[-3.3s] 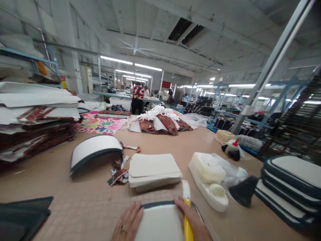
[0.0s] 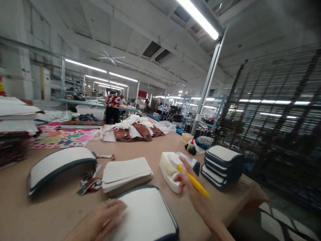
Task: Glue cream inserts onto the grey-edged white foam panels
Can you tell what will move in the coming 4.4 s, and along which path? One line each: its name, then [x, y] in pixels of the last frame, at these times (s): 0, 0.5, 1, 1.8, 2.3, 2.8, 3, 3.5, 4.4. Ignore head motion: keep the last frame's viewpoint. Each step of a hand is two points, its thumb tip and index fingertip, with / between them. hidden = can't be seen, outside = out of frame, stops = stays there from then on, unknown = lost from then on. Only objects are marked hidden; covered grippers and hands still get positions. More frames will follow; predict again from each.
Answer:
yellow-handled glue brush: [191, 179] [211, 202] outside outside outside outside outside outside outside
left hand: [120, 218]/[128, 208] [178, 182]/[179, 184] [194, 194]/[196, 204] outside outside outside outside outside outside
right hand: [181, 173]/[176, 164] [208, 197]/[201, 192] outside/[261, 238] outside unknown

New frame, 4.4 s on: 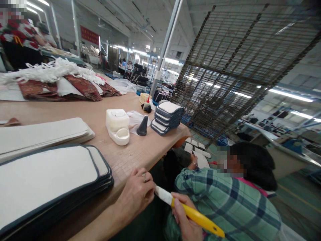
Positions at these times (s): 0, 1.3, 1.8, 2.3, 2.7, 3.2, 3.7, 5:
yellow-handled glue brush: [187, 210] [183, 199] [194, 198] [180, 200] [178, 187] [174, 177] [171, 167] [155, 172]
left hand: [151, 186]/[155, 192] [150, 179]/[150, 186] [152, 177]/[152, 184] [157, 184]/[157, 187] [152, 168]/[150, 176] [153, 161]/[151, 166] [132, 143]/[137, 142] [149, 158]/[146, 163]
right hand: [177, 199]/[171, 197] [181, 192]/[175, 190] [192, 195]/[188, 189] [178, 196]/[176, 188] [174, 183]/[172, 176] [173, 172]/[169, 168] [171, 163]/[168, 162] [153, 170]/[152, 162]

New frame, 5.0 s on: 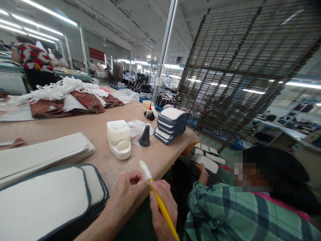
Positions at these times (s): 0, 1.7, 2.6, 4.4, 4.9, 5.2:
yellow-handled glue brush: [157, 197] [167, 184] [172, 181] [157, 177] [158, 181] [158, 183]
right hand: [154, 194]/[152, 185] [168, 180]/[163, 184] [169, 177]/[167, 176] [158, 176]/[157, 172] [155, 181]/[156, 174] [152, 184]/[152, 177]

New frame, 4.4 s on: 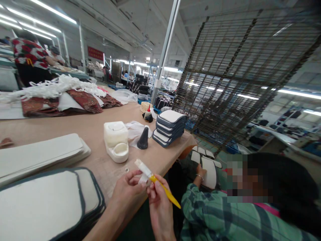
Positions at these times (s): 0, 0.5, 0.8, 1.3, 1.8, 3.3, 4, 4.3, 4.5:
yellow-handled glue brush: [157, 183] [158, 187] [158, 189] [149, 197] [150, 193] [143, 199] [147, 205] [157, 201] [156, 199]
left hand: [149, 182]/[143, 172] [146, 182]/[139, 171] [145, 183]/[139, 171] [145, 177]/[137, 170] [151, 181]/[144, 166] [146, 181]/[144, 192] [150, 198]/[148, 182] [142, 174]/[142, 171] [143, 171]/[144, 169]
right hand: [157, 182]/[156, 177] [155, 187]/[155, 180] [152, 190]/[151, 183] [147, 198]/[141, 189] [157, 193]/[147, 194] [143, 196]/[135, 208] [150, 199]/[142, 209] [161, 196]/[150, 193] [159, 195]/[146, 195]

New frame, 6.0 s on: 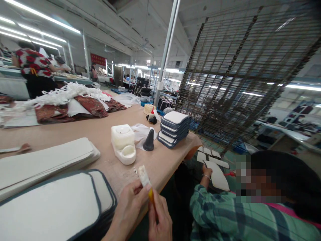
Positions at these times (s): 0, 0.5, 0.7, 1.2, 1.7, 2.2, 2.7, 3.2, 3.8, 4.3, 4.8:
yellow-handled glue brush: [150, 193] [165, 205] [168, 205] [184, 205] [185, 208] [199, 223] [189, 200] [189, 202] [197, 222] [190, 202] [187, 200]
right hand: [155, 205]/[153, 190] [165, 213]/[166, 194] [168, 205]/[168, 194] [187, 205]/[181, 200] [181, 206]/[178, 200] [192, 213]/[189, 210] [191, 195]/[185, 195] [188, 197]/[182, 196] [191, 213]/[188, 208] [197, 195]/[193, 209] [192, 192]/[188, 205]

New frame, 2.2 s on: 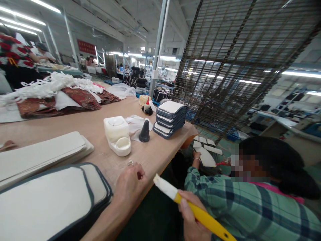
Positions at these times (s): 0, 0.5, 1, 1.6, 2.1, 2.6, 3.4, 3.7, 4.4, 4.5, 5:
yellow-handled glue brush: [191, 207] [182, 187] [182, 189] [189, 207] [183, 188] [180, 187] [184, 191] [179, 191] [181, 191] [182, 192] [189, 186]
left hand: [141, 176]/[143, 179] [146, 174]/[150, 168] [149, 182]/[151, 182] [146, 175]/[149, 178] [146, 167]/[147, 172] [158, 182]/[160, 188] [157, 181]/[151, 184] [155, 176]/[151, 182] [154, 178]/[153, 179] [155, 179]/[151, 181] [149, 170]/[145, 176]
right hand: [184, 199]/[182, 195] [184, 182]/[178, 182] [181, 184]/[176, 183] [183, 199]/[181, 194] [190, 181]/[186, 194] [185, 179]/[181, 191] [184, 184]/[178, 184] [177, 190]/[175, 186] [178, 186]/[176, 194] [178, 187]/[175, 193] [185, 180]/[184, 186]

